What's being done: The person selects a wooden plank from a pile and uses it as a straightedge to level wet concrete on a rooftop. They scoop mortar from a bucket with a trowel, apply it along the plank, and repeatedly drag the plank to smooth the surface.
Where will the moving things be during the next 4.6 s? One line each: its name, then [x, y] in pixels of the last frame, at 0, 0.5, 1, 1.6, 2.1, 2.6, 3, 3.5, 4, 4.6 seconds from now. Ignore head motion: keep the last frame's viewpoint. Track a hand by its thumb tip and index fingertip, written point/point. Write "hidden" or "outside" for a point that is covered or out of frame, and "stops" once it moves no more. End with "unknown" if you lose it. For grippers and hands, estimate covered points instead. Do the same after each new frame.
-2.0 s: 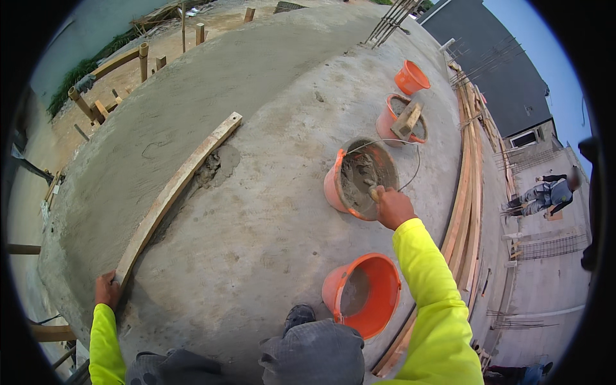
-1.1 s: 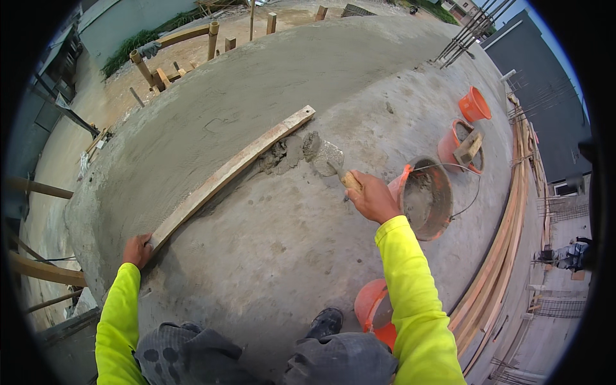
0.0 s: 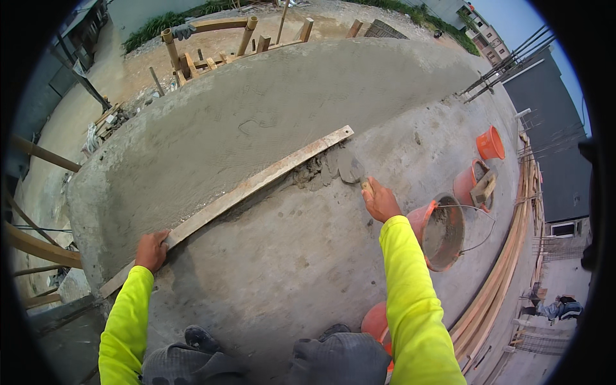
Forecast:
steel trowel with wooden handle: [358, 177] [337, 186] [351, 174] [442, 245] [435, 243] [431, 243] [425, 246] [435, 233] [432, 221] [429, 230]
long wooden straightedge plank: [231, 198] [230, 199] [230, 197] [244, 172] [233, 168] [232, 172] [237, 174] stops
left hand: [165, 246]/[167, 233] [164, 246]/[166, 233] [164, 245]/[166, 232] [154, 239]/[158, 225] [147, 234]/[151, 220] [148, 235]/[151, 222] [151, 239]/[155, 226] [146, 239]/[149, 225] [148, 239]/[152, 225] [152, 241]/[153, 227]
right hand: [364, 192]/[368, 176] [345, 198]/[346, 191] [353, 191]/[361, 182] [450, 272]/[458, 261] [397, 324]/[390, 321] [442, 256]/[449, 248] [436, 261]/[443, 251] [449, 249]/[448, 242] [447, 231]/[448, 229] [449, 247]/[451, 242]

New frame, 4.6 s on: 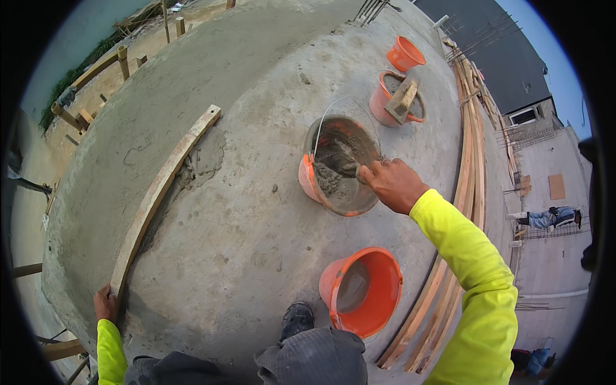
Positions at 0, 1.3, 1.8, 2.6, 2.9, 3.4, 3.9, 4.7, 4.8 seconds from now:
steel trowel with wooden handle: [350, 167] [352, 193] [343, 167] [336, 183] [348, 190] [326, 198] [196, 174] [193, 209] [209, 190]
long wooden straightedge plank: [148, 204] [148, 203] [149, 201] [148, 203] [151, 204] [143, 229] [139, 241] stops
right hand: [375, 178]/[375, 172] [372, 211]/[376, 201] [355, 193]/[353, 181] [345, 201]/[349, 189] [355, 211]/[355, 198] [341, 224]/[330, 204] [216, 179]/[197, 176] [214, 226]/[198, 208] [227, 207]/[212, 190]

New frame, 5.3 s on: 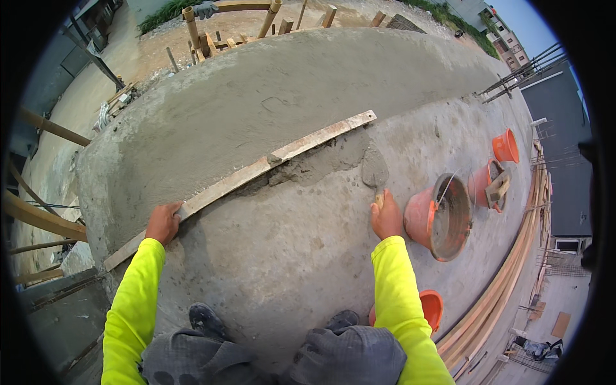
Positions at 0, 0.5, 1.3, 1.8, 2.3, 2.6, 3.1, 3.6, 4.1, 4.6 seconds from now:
steel trowel with wooden handle: [376, 183] [338, 184] [462, 237] [438, 233] [445, 243] [323, 185] [323, 182] [337, 173] [373, 158] [365, 165]
long wooden straightedge plank: [239, 178] [237, 179] [242, 170] [242, 163] [239, 175] [236, 178] [234, 182] [240, 178] stops
left hand: [177, 218]/[181, 203] [177, 218]/[180, 204] [170, 217]/[173, 203] [165, 213]/[168, 200] [172, 217]/[174, 202] stops
right hand: [372, 207]/[382, 190] [340, 205]/[350, 192] [464, 264]/[469, 246] [443, 252]/[444, 234] [458, 270]/[455, 248] [367, 207]/[353, 186] [346, 210]/[338, 191] [357, 195]/[353, 176] [378, 172]/[383, 163] [374, 181]/[376, 173]

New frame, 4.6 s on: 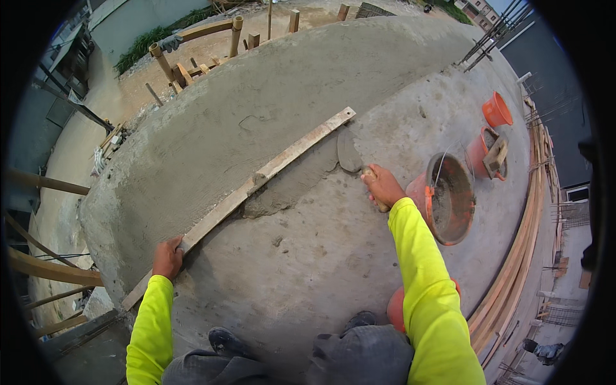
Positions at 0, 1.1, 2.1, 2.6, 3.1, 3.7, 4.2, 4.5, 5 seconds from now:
steel trowel with wooden handle: [354, 164] [281, 234] [322, 233] [282, 261] [461, 217] [447, 223] [450, 231] [292, 213] [275, 226]
long wooden straightedge plank: [236, 197] [229, 211] [224, 209] [223, 210] [229, 199] [229, 191] [226, 202] [221, 209] [218, 217]
right hand: [365, 178]/[367, 169] [295, 252]/[300, 231] [324, 263]/[329, 240] [302, 286]/[296, 264] [464, 248]/[470, 229] [461, 243]/[455, 229] [465, 257]/[459, 235] [334, 232]/[317, 216] [303, 249]/[291, 231]

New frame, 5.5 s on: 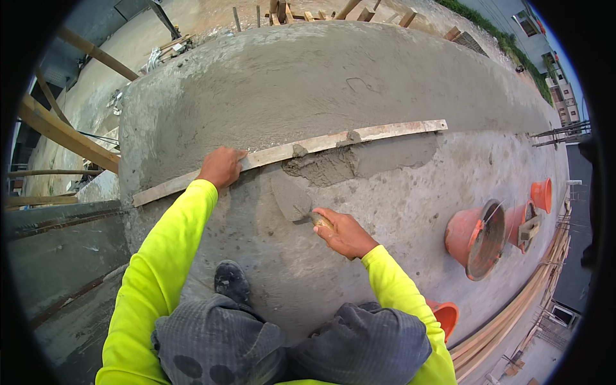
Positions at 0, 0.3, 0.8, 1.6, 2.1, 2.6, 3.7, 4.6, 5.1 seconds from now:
steel trowel with wooden handle: [301, 210] [335, 195] [378, 179] [434, 164] [408, 168] [323, 193] [452, 172] [320, 183] [395, 204]
long wooden straightedge plank: [287, 151] [290, 149] [298, 148] [307, 144] [302, 146] [292, 151] [303, 148] [281, 152] [283, 152]
right hand: [318, 231]/[316, 215] [345, 215]/[345, 203] [387, 210]/[389, 191] [443, 178]/[445, 168] [408, 179]/[411, 175] [318, 213]/[328, 200] [442, 191]/[450, 184] [329, 214]/[336, 194] [390, 219]/[393, 211]

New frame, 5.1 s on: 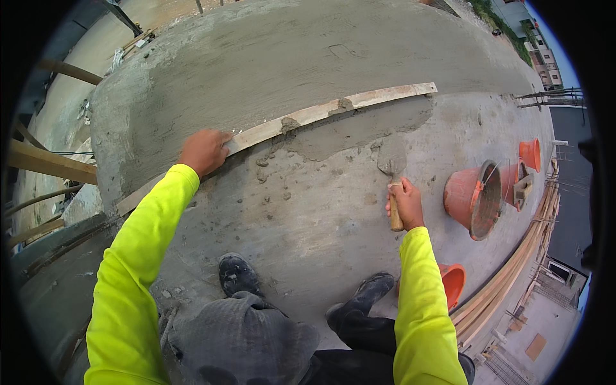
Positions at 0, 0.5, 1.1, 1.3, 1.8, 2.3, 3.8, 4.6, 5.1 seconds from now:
steel trowel with wooden handle: [393, 170] [316, 195] [246, 220] [313, 189] [345, 167] [415, 122] [439, 126] [433, 122] [398, 132]
long wooden straightedge plank: [269, 129] [255, 133] [260, 131] [262, 129] [277, 125] [282, 124] [283, 124] [277, 128] [272, 130]
right hand: [389, 186]/[391, 177] [298, 216]/[307, 208] [246, 249]/[258, 229] [302, 205]/[310, 200] [342, 181]/[337, 182] [418, 123]/[411, 129] [433, 148]/[439, 140] [427, 145]/[431, 139] [392, 168]/[399, 157]

